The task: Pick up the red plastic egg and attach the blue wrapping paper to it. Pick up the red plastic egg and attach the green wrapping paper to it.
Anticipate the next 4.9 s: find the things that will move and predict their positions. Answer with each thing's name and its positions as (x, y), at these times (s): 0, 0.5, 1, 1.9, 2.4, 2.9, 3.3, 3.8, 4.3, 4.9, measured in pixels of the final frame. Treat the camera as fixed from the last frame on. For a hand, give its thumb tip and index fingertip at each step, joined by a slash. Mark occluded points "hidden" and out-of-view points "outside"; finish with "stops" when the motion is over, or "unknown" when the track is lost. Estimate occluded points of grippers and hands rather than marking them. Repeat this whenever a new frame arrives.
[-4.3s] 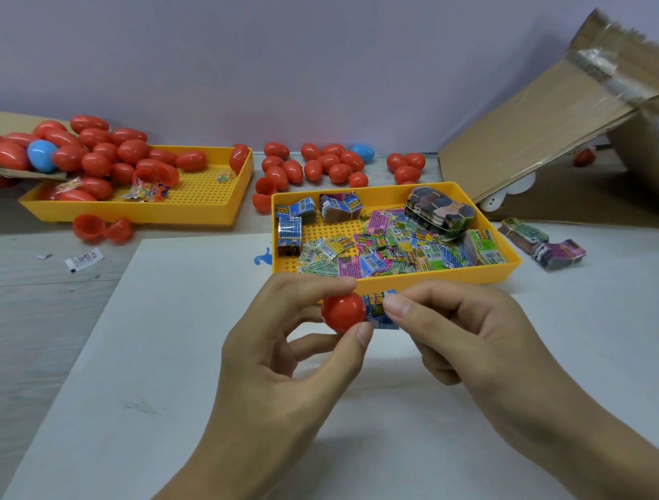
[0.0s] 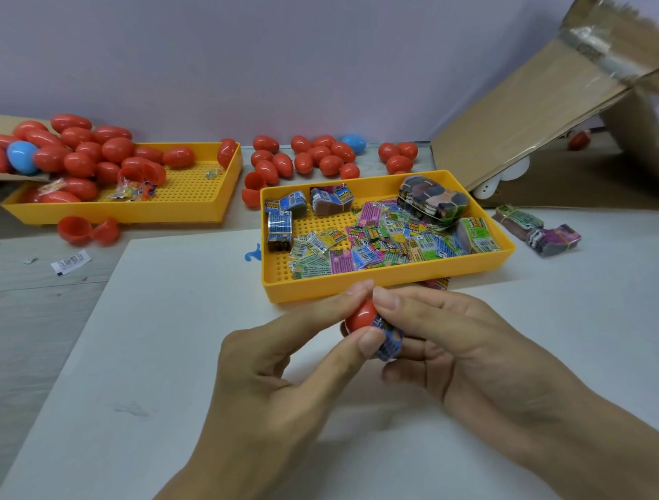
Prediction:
red plastic egg: (364, 322) (366, 321) (376, 304) (357, 300) hidden hidden hidden hidden hidden hidden
blue printed wrapper: (387, 339) (385, 331) (386, 303) (359, 300) hidden hidden hidden hidden hidden hidden
red plastic egg: (349, 171) (349, 171) (349, 171) (349, 171) (349, 171) (349, 171) (349, 171) (359, 140) (369, 270) (351, 307)
right hand: (361, 313)/(345, 311) (373, 306)/(349, 315) (362, 335)/(370, 283) (381, 318)/(362, 247) unknown

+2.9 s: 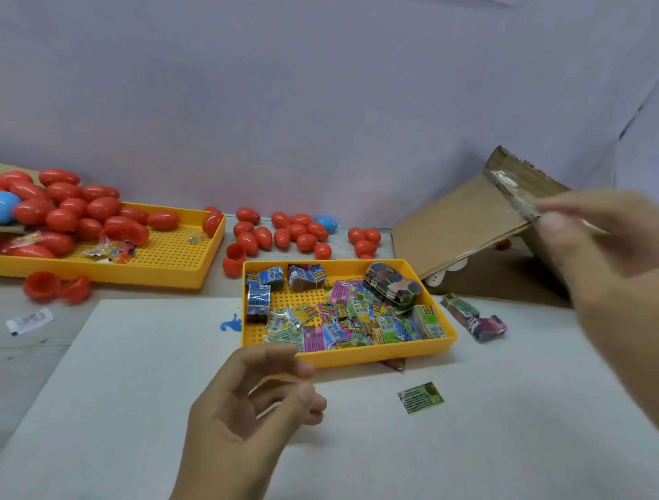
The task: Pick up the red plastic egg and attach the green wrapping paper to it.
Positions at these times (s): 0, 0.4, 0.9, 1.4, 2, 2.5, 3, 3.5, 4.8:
red plastic egg: (322, 250) (322, 250) (334, 227) (345, 358) (325, 388) (336, 387) (316, 395) (325, 380) (327, 376)
left hand: (306, 398)/(300, 360) (331, 228)/(337, 226) (345, 227)/(341, 221) (382, 438)/(366, 433) (344, 411)/(304, 392) (287, 352)/(309, 391) (319, 366)/(317, 390) (325, 415)/(299, 347) (313, 392)/(320, 353)
right hand: (535, 244)/(525, 228) (335, 400)/(327, 384) (354, 372)/(346, 371) (369, 325)/(371, 412) (328, 364)/(310, 378) (352, 359)/(341, 400) (325, 416)/(314, 382) (342, 386)/(333, 378) (364, 363)/(357, 336)

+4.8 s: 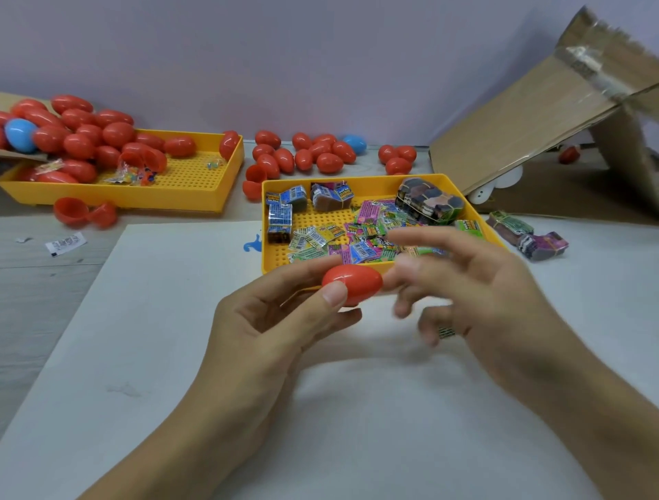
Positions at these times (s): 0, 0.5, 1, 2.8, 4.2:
red plastic egg: (352, 283) (346, 293) (322, 319) (342, 334) (350, 306)
green printed wrapper: (446, 332) (447, 323) (411, 284) (366, 302) (389, 316)
left hand: (335, 295)/(343, 259) (342, 302)/(343, 285) (318, 325)/(345, 324) (345, 305)/(367, 326) (370, 328)/(372, 286)
right hand: (394, 268)/(386, 242) (443, 331)/(448, 319) (408, 297)/(411, 251) (386, 314)/(384, 314) (394, 312)/(387, 315)

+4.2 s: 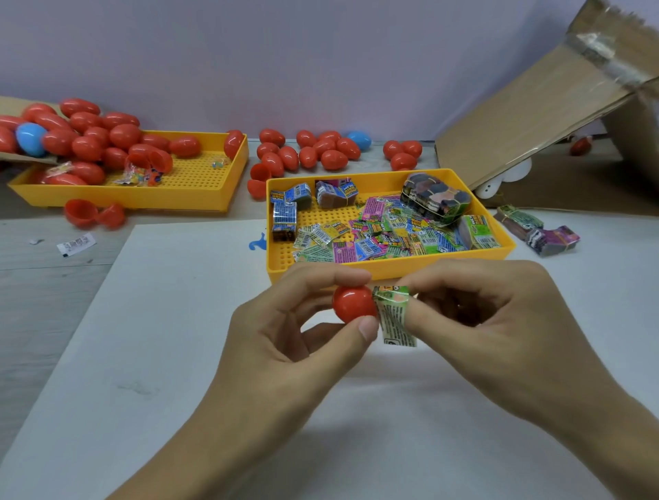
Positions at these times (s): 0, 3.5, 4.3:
red plastic egg: (354, 304) (376, 304) (362, 303)
green printed wrapper: (395, 313) (385, 310) (371, 302)
left hand: (375, 326)/(376, 283) (386, 335)/(383, 262) (374, 324)/(369, 251)
right hand: (399, 309)/(392, 312) (376, 307)/(368, 298) (393, 269)/(352, 289)

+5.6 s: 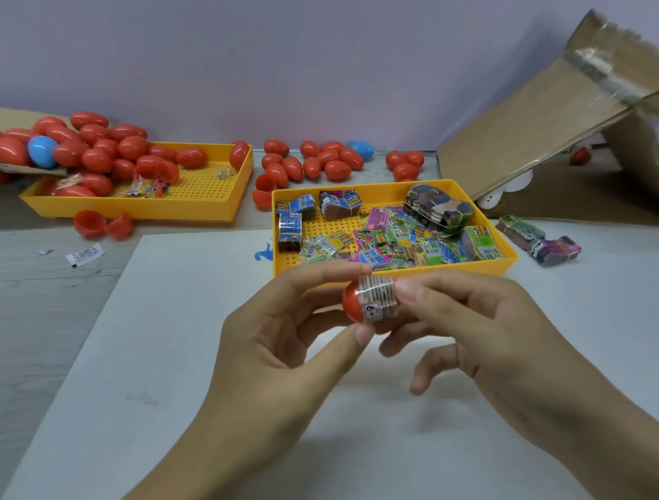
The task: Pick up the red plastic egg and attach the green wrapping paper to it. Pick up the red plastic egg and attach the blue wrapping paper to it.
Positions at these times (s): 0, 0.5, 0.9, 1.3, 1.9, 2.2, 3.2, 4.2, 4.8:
red plastic egg: (292, 168) (292, 168) (292, 168) (292, 168) (292, 168) (292, 168) (371, 298) (360, 296) (367, 301)

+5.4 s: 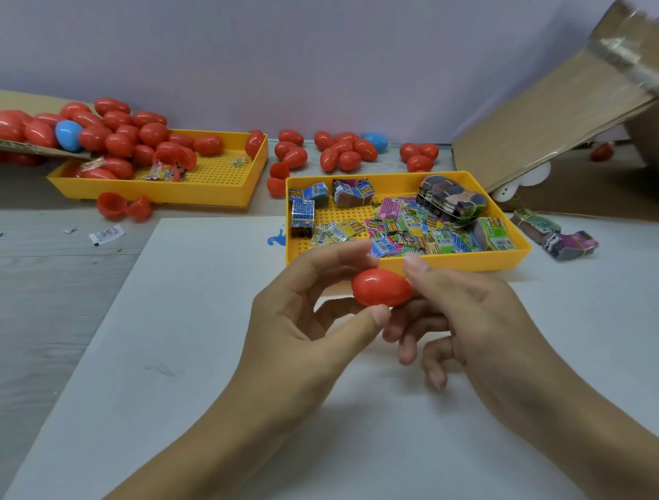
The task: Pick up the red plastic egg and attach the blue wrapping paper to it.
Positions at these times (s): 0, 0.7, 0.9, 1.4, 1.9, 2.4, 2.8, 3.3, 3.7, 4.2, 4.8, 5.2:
red plastic egg: (382, 289) (377, 290) (381, 289) (375, 289) (375, 285) (355, 274) (346, 272) (342, 283) (339, 289) (337, 296) (346, 297) (330, 300)
blue printed wrapper: (384, 246) (384, 246) (384, 246) (384, 246) (384, 246) (384, 246) (392, 247) (402, 247) (419, 237) (398, 271) (392, 289) (380, 291)
left hand: (381, 314)/(375, 251) (373, 294)/(362, 266) (384, 308)/(359, 252) (363, 270)/(373, 271) (371, 308)/(364, 260) (356, 277)/(342, 253) (349, 271)/(338, 252) (355, 286)/(344, 266) (350, 286)/(345, 266) (346, 303)/(378, 264) (386, 290)/(386, 279) (367, 289)/(370, 287)
right hand: (406, 256)/(378, 308) (402, 304)/(384, 272) (395, 277)/(383, 287) (381, 314)/(384, 275) (397, 290)/(383, 274) (362, 287)/(379, 212) (389, 269)/(386, 229) (403, 257)/(395, 234) (419, 236)/(423, 229) (401, 283)/(408, 276) (398, 278)/(384, 292) (397, 283)/(388, 280)

